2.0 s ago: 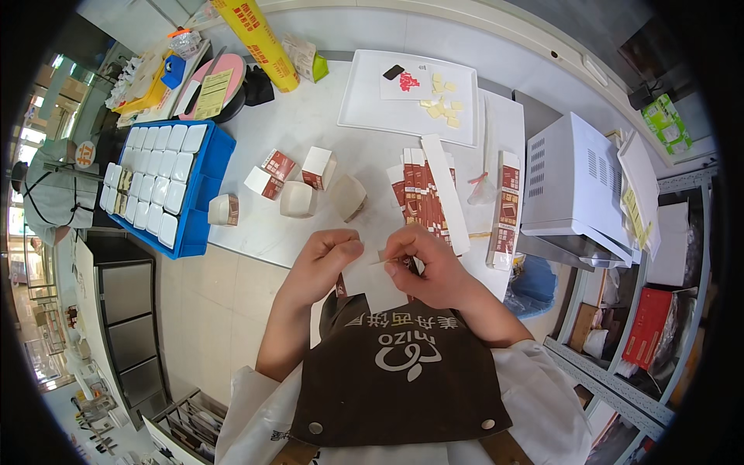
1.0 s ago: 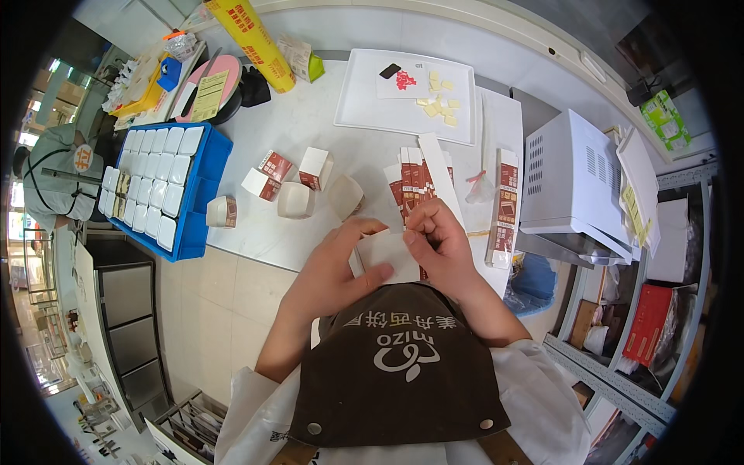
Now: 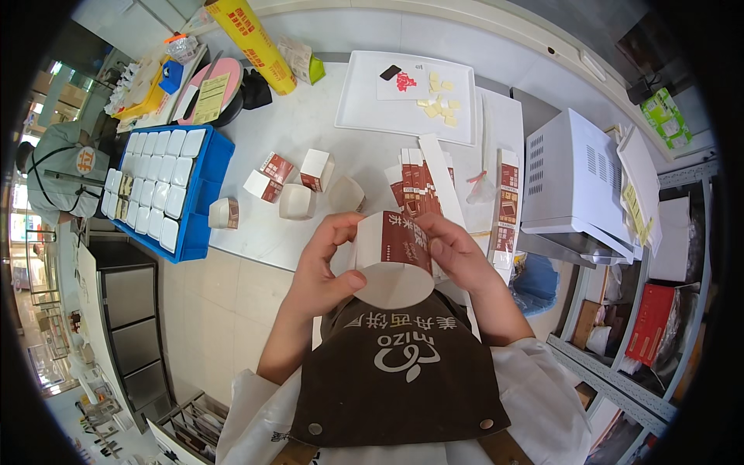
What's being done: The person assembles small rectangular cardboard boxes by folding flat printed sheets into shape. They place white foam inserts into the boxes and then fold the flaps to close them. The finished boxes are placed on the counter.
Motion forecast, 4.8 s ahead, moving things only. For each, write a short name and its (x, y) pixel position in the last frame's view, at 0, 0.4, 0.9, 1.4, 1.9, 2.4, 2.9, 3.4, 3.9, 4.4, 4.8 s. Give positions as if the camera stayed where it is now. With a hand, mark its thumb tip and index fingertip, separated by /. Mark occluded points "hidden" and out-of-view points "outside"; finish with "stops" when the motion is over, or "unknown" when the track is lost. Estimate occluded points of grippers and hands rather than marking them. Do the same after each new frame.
red and white printed cardboard sleeve: (393, 256) (363, 242) (372, 246) (383, 250) (385, 273) (337, 227) (265, 233) stops
red and white printed cardboard sleeve: (441, 183) (441, 183) (441, 183) (441, 183) (441, 183) (441, 183) (438, 183) (433, 185) (334, 216) (272, 280) (325, 276)
left hand: (370, 278)/(364, 218) (309, 219)/(358, 203) (356, 259)/(358, 215) (366, 243)/(368, 225) (383, 263)/(389, 225) (317, 221)/(337, 232) (259, 239)/(286, 234) (292, 241)/(313, 239) (337, 219)/(361, 217) (280, 218)/(286, 237) (307, 224)/(316, 242)
right hand: (435, 238)/(401, 224) (411, 270)/(385, 241) (397, 270)/(388, 254) (394, 263)/(393, 247) (393, 282)/(397, 271) (415, 230)/(422, 217) (448, 239)/(466, 222) (446, 239)/(464, 219) (405, 249)/(404, 248) (420, 283)/(399, 266) (394, 277)/(393, 271)

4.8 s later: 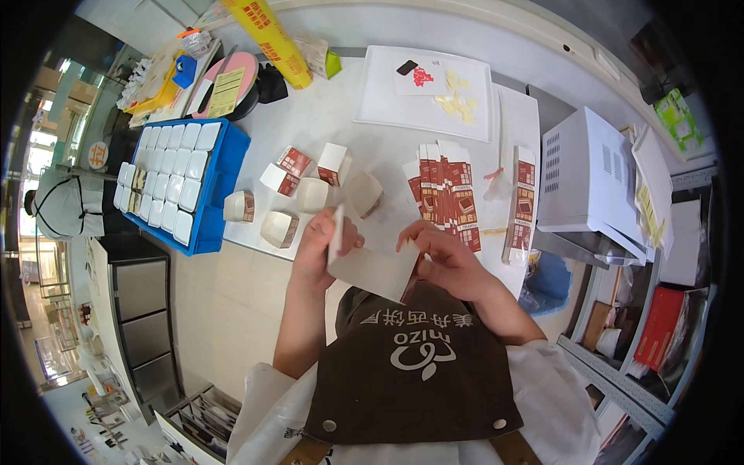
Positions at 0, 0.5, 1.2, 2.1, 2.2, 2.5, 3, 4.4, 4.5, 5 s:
red and white printed cardboard sleeve: (372, 265) (395, 274) (400, 283) (415, 261) (416, 261) (419, 258) (408, 247) (403, 256) (407, 257) (356, 239)
left hand: (327, 218)/(335, 236) (354, 234)/(344, 248) (376, 258)/(364, 265) (412, 300)/(405, 236) (412, 299)/(405, 236) (407, 300)/(399, 235) (392, 270)/(385, 211) (393, 254)/(403, 225) (388, 258)/(392, 242) (364, 247)/(365, 243)
right hand: (414, 272)/(414, 266) (425, 279)/(413, 261) (420, 271)/(417, 261) (433, 237)/(435, 227) (433, 237)/(435, 227) (439, 229)/(429, 222) (431, 234)/(418, 223) (415, 245)/(406, 239) (416, 239)/(407, 234) (451, 237)/(476, 222)

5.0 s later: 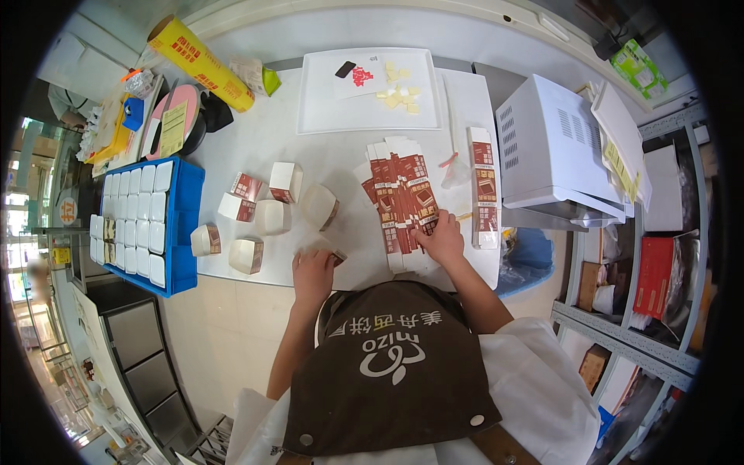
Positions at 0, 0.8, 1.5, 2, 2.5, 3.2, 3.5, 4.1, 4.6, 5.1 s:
red and white printed cardboard sleeve: (321, 251) (304, 229) stops
red and white printed cardboard sleeve: (421, 195) (422, 194) (422, 197) (417, 205) (386, 212) (390, 216) (394, 214) (387, 221) (356, 276) (391, 280)
left hand: (329, 259)/(329, 254) (333, 250)/(318, 223) (353, 262)/(345, 238) (384, 269)/(376, 246) (408, 256)/(398, 243) (419, 274)/(415, 265) (416, 269)/(406, 255) (381, 242)/(386, 240) (286, 217)/(305, 237) (353, 246)/(356, 261)
right hand: (416, 232)/(438, 212) (422, 226)/(437, 208) (427, 232)/(437, 206) (427, 237)/(432, 209) (424, 263)/(423, 240) (470, 252)/(466, 253) (431, 257)/(434, 245) (419, 255)/(418, 248) (421, 269)/(419, 263) (419, 270)/(401, 229)

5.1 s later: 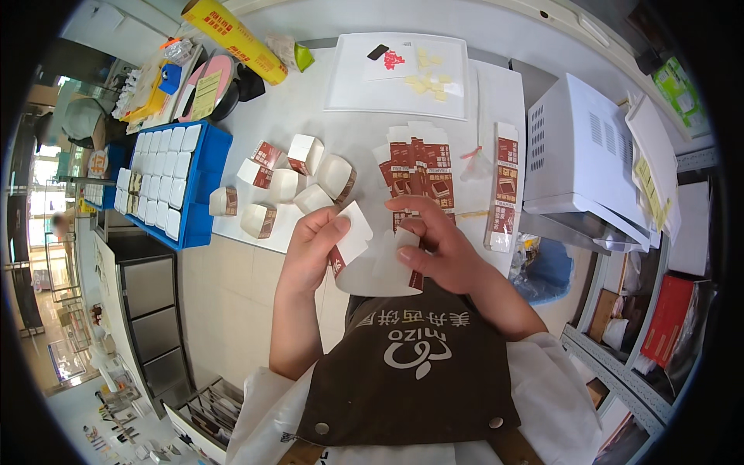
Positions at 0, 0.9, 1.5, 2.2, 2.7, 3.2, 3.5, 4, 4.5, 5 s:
red and white printed cardboard sleeve: (374, 258) (397, 280) (407, 263) (406, 249) (386, 226) (394, 234) (384, 202) (361, 218) (347, 178) (338, 164)
large translucent plastic bag: hidden hidden hidden (138, 409) (138, 409) (138, 409) (138, 409) (138, 409) (157, 245) (177, 220)
left hand: (343, 218)/(345, 234) (391, 262)/(381, 273) (419, 284)/(412, 238) (389, 272)/(390, 220) (339, 220)/(355, 189) (374, 226)/(382, 205) (345, 202)/(363, 189) (347, 219)/(346, 196) (262, 244)/(221, 236) (168, 244)/(166, 236)
right hand: (405, 253)/(392, 207) (407, 247)/(399, 223) (417, 223)/(417, 209) (430, 238)/(414, 228) (423, 238)/(414, 228) (407, 234)/(403, 224) (417, 232)/(410, 219) (407, 214)/(393, 205) (372, 171)/(367, 170) (367, 163)/(370, 154)

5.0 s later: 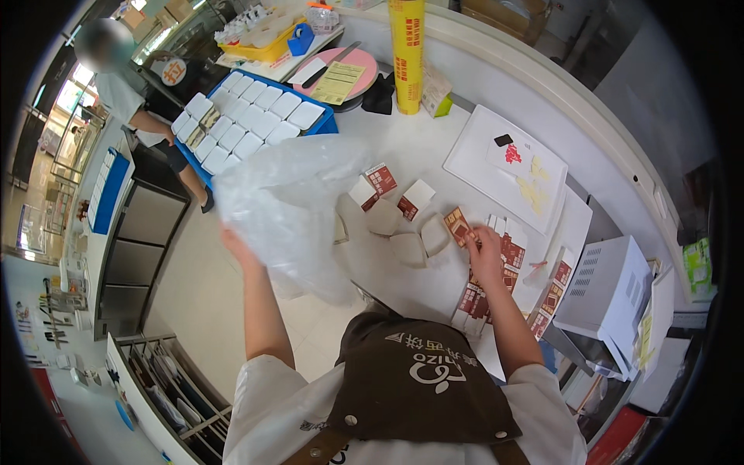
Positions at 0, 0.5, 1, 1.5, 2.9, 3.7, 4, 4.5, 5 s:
red and white printed cardboard sleeve: (448, 229) hidden hidden hidden hidden (467, 203) stops
large translucent plastic bag: (296, 209) (439, 327) outside outside outside hidden hidden hidden hidden
left hand: (240, 215)/(238, 203) (380, 331)/(386, 308) (476, 411)/(505, 391) outside/(497, 462) outside outside (441, 443)/(445, 447) (426, 368)/(430, 368) (420, 287)/(423, 294)
right hand: (469, 239)/(473, 232) (401, 327)/(400, 272) (482, 392)/(497, 373) outside outside outside (500, 446)/(502, 441) (478, 307)/(499, 290) (485, 307)/(506, 298)

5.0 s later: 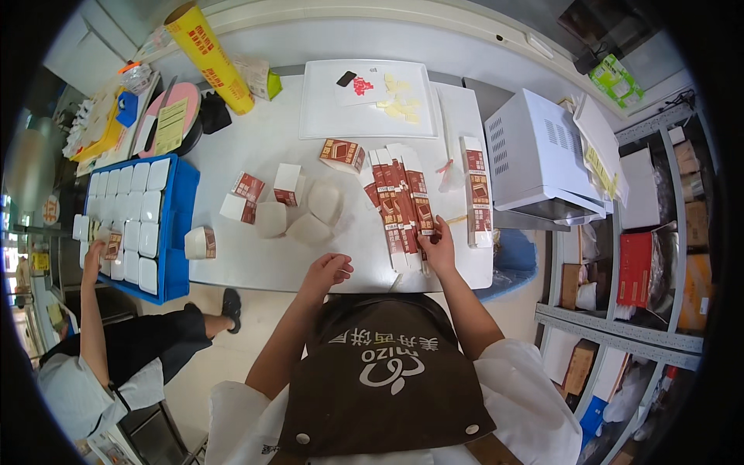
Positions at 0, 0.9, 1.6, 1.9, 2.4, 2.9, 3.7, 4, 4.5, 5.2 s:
red and white printed cardboard sleeve: (421, 209) (310, 225) (310, 263) (325, 275) (329, 294) (336, 268) (348, 268) (354, 262) (337, 246) (348, 268)
left hand: (341, 258)/(349, 262) (245, 204)/(260, 181) (218, 218)/(237, 235) (271, 215)/(287, 243) (277, 229)/(291, 254) (318, 236)/(313, 252) (350, 260)/(337, 253) (369, 288)/(350, 240) (351, 272)/(326, 208) (326, 246)/(333, 222)
right hand: (420, 236)/(436, 216) (367, 270)/(350, 232) (399, 216)/(399, 207) (357, 240)/(338, 204) (353, 282)/(343, 259) (359, 275)/(340, 238) (361, 253)/(350, 225) (362, 245)/(354, 223) (363, 252)/(354, 244) (375, 253)/(350, 223)

